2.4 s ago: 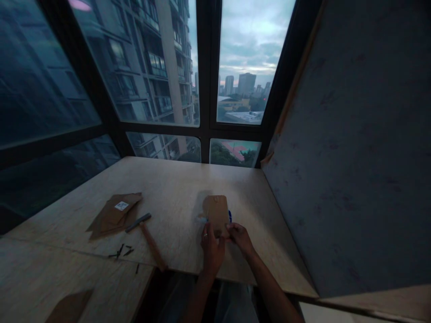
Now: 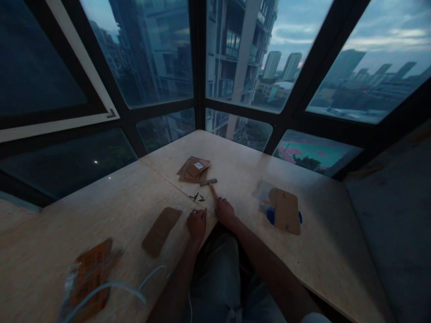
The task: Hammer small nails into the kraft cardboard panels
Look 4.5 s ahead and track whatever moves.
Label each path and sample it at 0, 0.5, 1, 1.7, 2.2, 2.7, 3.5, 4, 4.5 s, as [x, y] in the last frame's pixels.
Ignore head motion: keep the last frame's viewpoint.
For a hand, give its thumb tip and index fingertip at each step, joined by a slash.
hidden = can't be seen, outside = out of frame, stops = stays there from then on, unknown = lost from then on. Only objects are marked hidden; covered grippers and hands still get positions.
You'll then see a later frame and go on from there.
wooden-handled hammer: [215, 196] [232, 202] [321, 256] [352, 266] [344, 268] [345, 272] [349, 265] [353, 224] [332, 230]
small black nail: [204, 211] [197, 208] [213, 196] [294, 198] [293, 201] stops
left hand: [204, 213]/[205, 213] [195, 211]/[196, 210] [212, 197]/[211, 198] [292, 196]/[292, 196] [293, 203]/[295, 203] stops
right hand: [214, 207]/[217, 202] [228, 211]/[229, 208] [306, 254]/[303, 268] [334, 271]/[327, 278] [328, 275]/[318, 276] [332, 282]/[318, 280] [334, 275]/[321, 276] [341, 228]/[328, 229] [322, 230]/[314, 235]

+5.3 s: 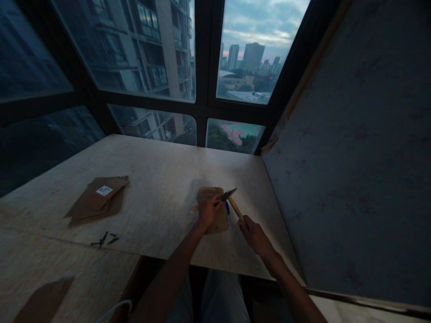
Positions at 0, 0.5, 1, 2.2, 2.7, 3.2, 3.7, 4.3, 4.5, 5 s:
wooden-handled hammer: [240, 217] [241, 218] [242, 217] [241, 223] [241, 226] [245, 226] [239, 219] [242, 216] stops

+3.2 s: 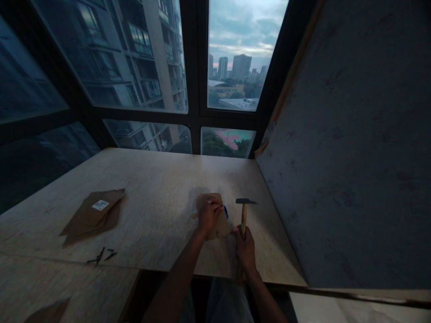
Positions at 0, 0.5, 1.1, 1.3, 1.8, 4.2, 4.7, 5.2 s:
wooden-handled hammer: [243, 229] [236, 223] [239, 219] [240, 219] [239, 218] hidden hidden [249, 282]
small black nail: hidden hidden hidden hidden hidden hidden [80, 273] [84, 264]
left hand: [222, 207]/[224, 208] [221, 207]/[224, 209] [221, 207]/[224, 209] [221, 207]/[223, 209] [221, 207]/[223, 208] [77, 291]/[81, 277] [83, 275]/[91, 269] [86, 262]/[91, 262]

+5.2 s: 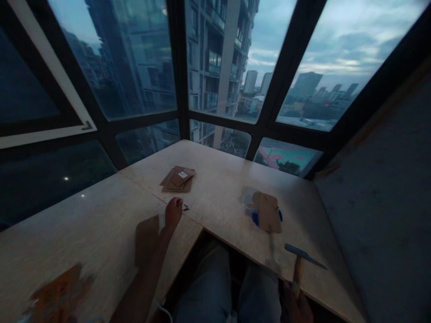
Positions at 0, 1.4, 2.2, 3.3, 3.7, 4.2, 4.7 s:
wooden-handled hammer: [297, 278] [312, 275] [316, 242] [296, 220] [295, 225] [297, 226] [299, 229]
small black nail: [181, 202] [270, 204] [272, 207] stops
left hand: [182, 201]/[183, 203] [272, 205]/[276, 199] [273, 207]/[276, 202] [272, 208]/[273, 200] [274, 211]/[275, 199] stops
right hand: [285, 283]/[282, 286] [303, 276]/[298, 280] [313, 244]/[305, 247] [294, 222]/[291, 227] [295, 226]/[290, 233] [295, 228]/[291, 236] [297, 230]/[293, 238]

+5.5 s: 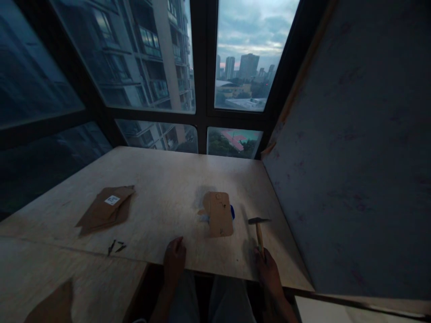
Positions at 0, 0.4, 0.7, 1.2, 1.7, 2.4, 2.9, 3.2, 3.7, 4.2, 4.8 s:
rounded kraft cardboard panel with plastic backing: [219, 214] [219, 214] [219, 214] [219, 214] [219, 214] [216, 214] [180, 214] [175, 222] [164, 234] [181, 224] [186, 206]
left hand: [182, 245]/[183, 239] [186, 249]/[190, 246] [186, 250]/[190, 246] [186, 242]/[183, 234] [230, 207]/[230, 208] [200, 222]/[198, 229] [184, 244]/[177, 250] [175, 259]/[169, 265] [157, 276]/[154, 281] [169, 250]/[174, 260] [183, 216]/[184, 228]
right hand: [256, 249]/[255, 249] [256, 248]/[258, 256] [256, 248]/[259, 257] stops

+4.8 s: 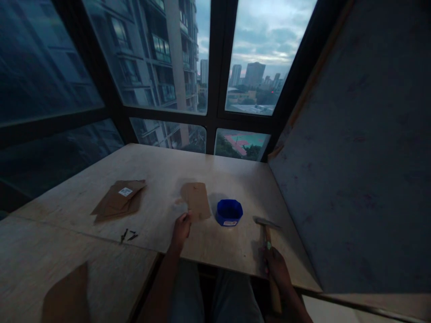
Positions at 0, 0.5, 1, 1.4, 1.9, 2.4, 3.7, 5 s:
rounded kraft cardboard panel with plastic backing: [196, 201] [188, 212] stops
wooden-handled hammer: [269, 245] [268, 242] [269, 242] [268, 243] [269, 244] [268, 243] [273, 244] [162, 250]
small black nail: hidden hidden hidden hidden hidden hidden [150, 244] [110, 268]
left hand: [195, 209]/[194, 220] [218, 206]/[216, 208] [235, 215]/[238, 218] [237, 216]/[238, 220] [237, 220]/[239, 223] [236, 224]/[239, 227] [150, 241]/[149, 251] [151, 271]/[154, 264]
right hand: [265, 248]/[267, 257] [264, 246]/[264, 252] [263, 246]/[263, 252] [264, 247]/[263, 253] [264, 247]/[265, 256] [264, 246]/[265, 255] [269, 253]/[268, 250] [156, 255]/[159, 258]

